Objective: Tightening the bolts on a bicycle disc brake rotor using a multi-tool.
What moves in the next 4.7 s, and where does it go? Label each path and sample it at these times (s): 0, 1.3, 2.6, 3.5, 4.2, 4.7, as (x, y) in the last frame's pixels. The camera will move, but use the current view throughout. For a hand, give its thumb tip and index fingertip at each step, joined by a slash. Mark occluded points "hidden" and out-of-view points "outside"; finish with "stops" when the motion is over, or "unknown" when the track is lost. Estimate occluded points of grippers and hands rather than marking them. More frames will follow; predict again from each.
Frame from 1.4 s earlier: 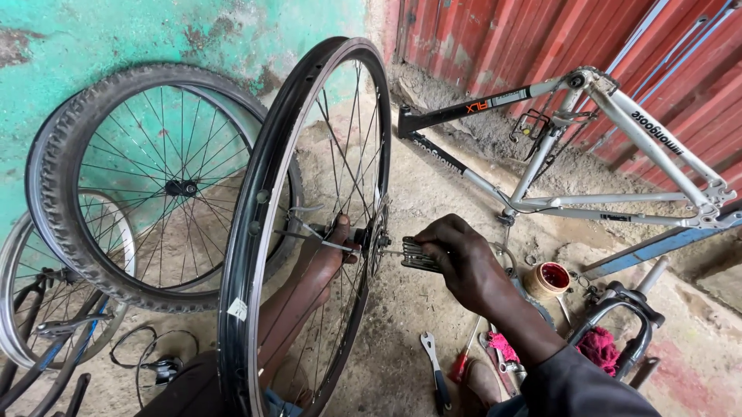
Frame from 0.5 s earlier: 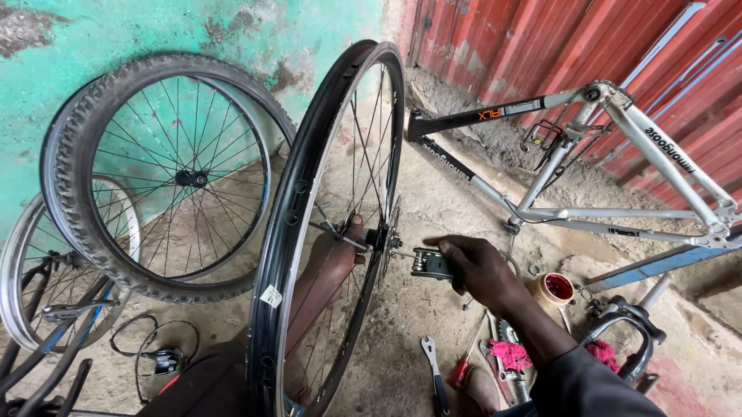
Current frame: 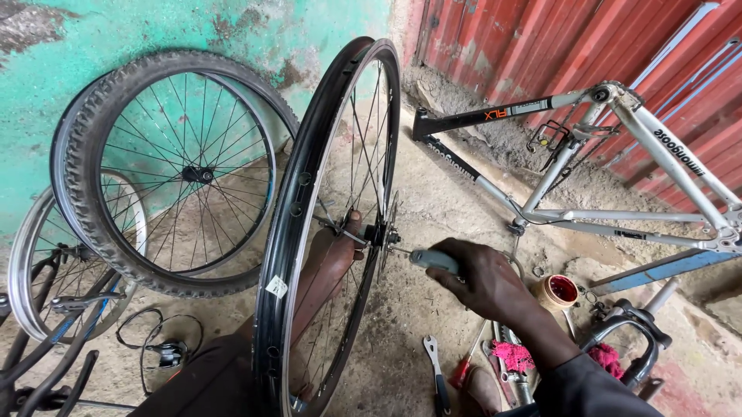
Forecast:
folding multi-tool: (435, 262) (433, 265) (431, 265) (431, 280) stops
right hand: (435, 274)/(433, 255) (431, 263)/(433, 246) (428, 280)/(440, 274) (422, 290)/(415, 267) (426, 288)/(410, 255) (427, 287)/(412, 265)

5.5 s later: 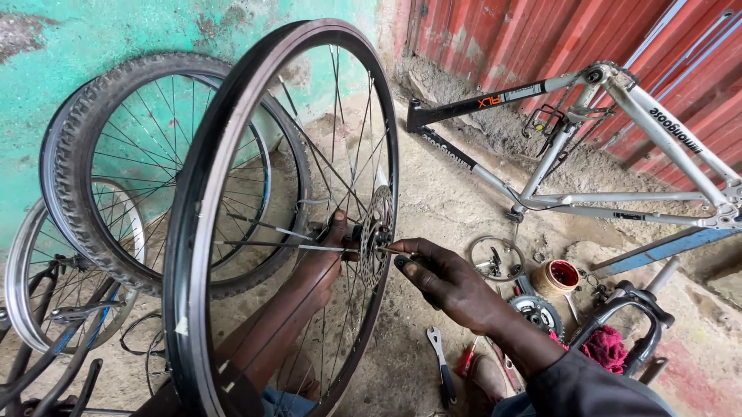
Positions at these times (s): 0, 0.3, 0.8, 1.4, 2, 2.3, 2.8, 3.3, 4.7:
folding multi-tool: (417, 266) (427, 264) (434, 265) (435, 266) (433, 270) (435, 275) (434, 273) (437, 285) (430, 268)
left hand: (340, 215)/(353, 231) (346, 214)/(352, 238) (345, 211)/(355, 234) (347, 213)/(359, 235) (347, 214)/(360, 237) (355, 218)/(364, 241) stops
right hand: (413, 264)/(395, 250) (414, 272)/(398, 245) (421, 279)/(414, 251) (426, 276)/(413, 250) (426, 288)/(429, 258) (431, 262)/(427, 254) (425, 288)/(433, 264) (432, 265)/(424, 272) (431, 287)/(433, 259)

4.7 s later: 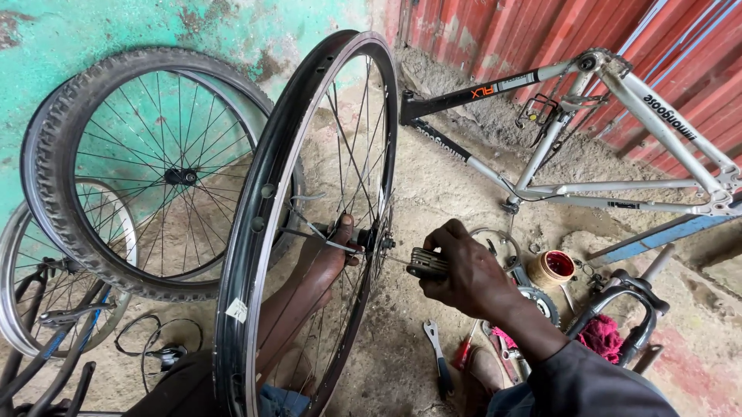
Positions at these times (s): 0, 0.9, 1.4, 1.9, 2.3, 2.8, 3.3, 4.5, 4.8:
right hand: (431, 283)/(433, 254) (425, 285)/(420, 247) (422, 252)/(422, 251) (428, 280)/(428, 242) (419, 266)/(419, 246) (417, 289)/(432, 255) (418, 264)/(424, 256) (427, 255)/(426, 247) (422, 293)/(436, 254)

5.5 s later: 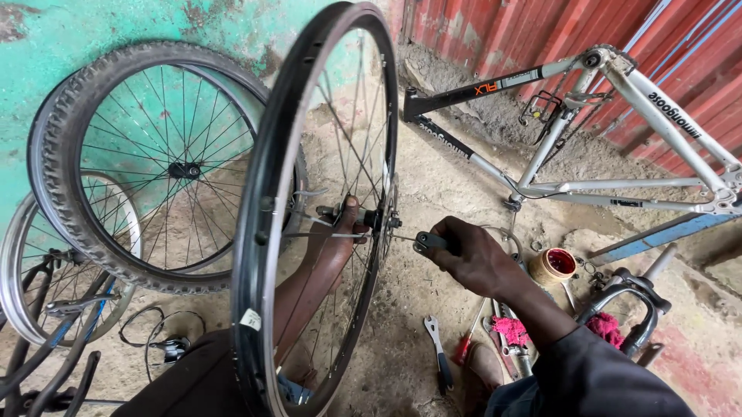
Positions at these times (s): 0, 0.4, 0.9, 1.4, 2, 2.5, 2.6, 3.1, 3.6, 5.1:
folding multi-tool: (435, 244) (433, 248) (449, 254) (433, 250) (432, 251) (442, 253) (438, 252) (440, 255) (433, 259) (440, 263)
right hand: (428, 255)/(430, 248) (433, 255)/(426, 247) (449, 235)/(436, 239) (425, 260)/(430, 244) (424, 275)/(435, 240) (441, 229)/(431, 246) (430, 240)/(431, 241) (440, 235)/(431, 243) (442, 272)/(442, 240) (435, 238)/(428, 251)

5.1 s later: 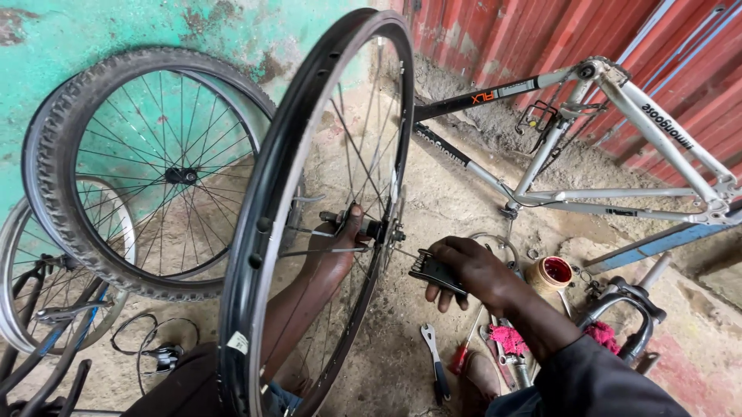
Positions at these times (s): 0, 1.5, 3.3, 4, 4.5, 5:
folding multi-tool: (438, 272) (430, 257) (430, 255) (429, 260) (435, 260) (433, 267)
right hand: (433, 248)/(426, 260) (424, 269)/(432, 259) (435, 264)/(437, 244) (425, 275)/(429, 248) (424, 263)/(430, 251) (432, 286)/(434, 270)

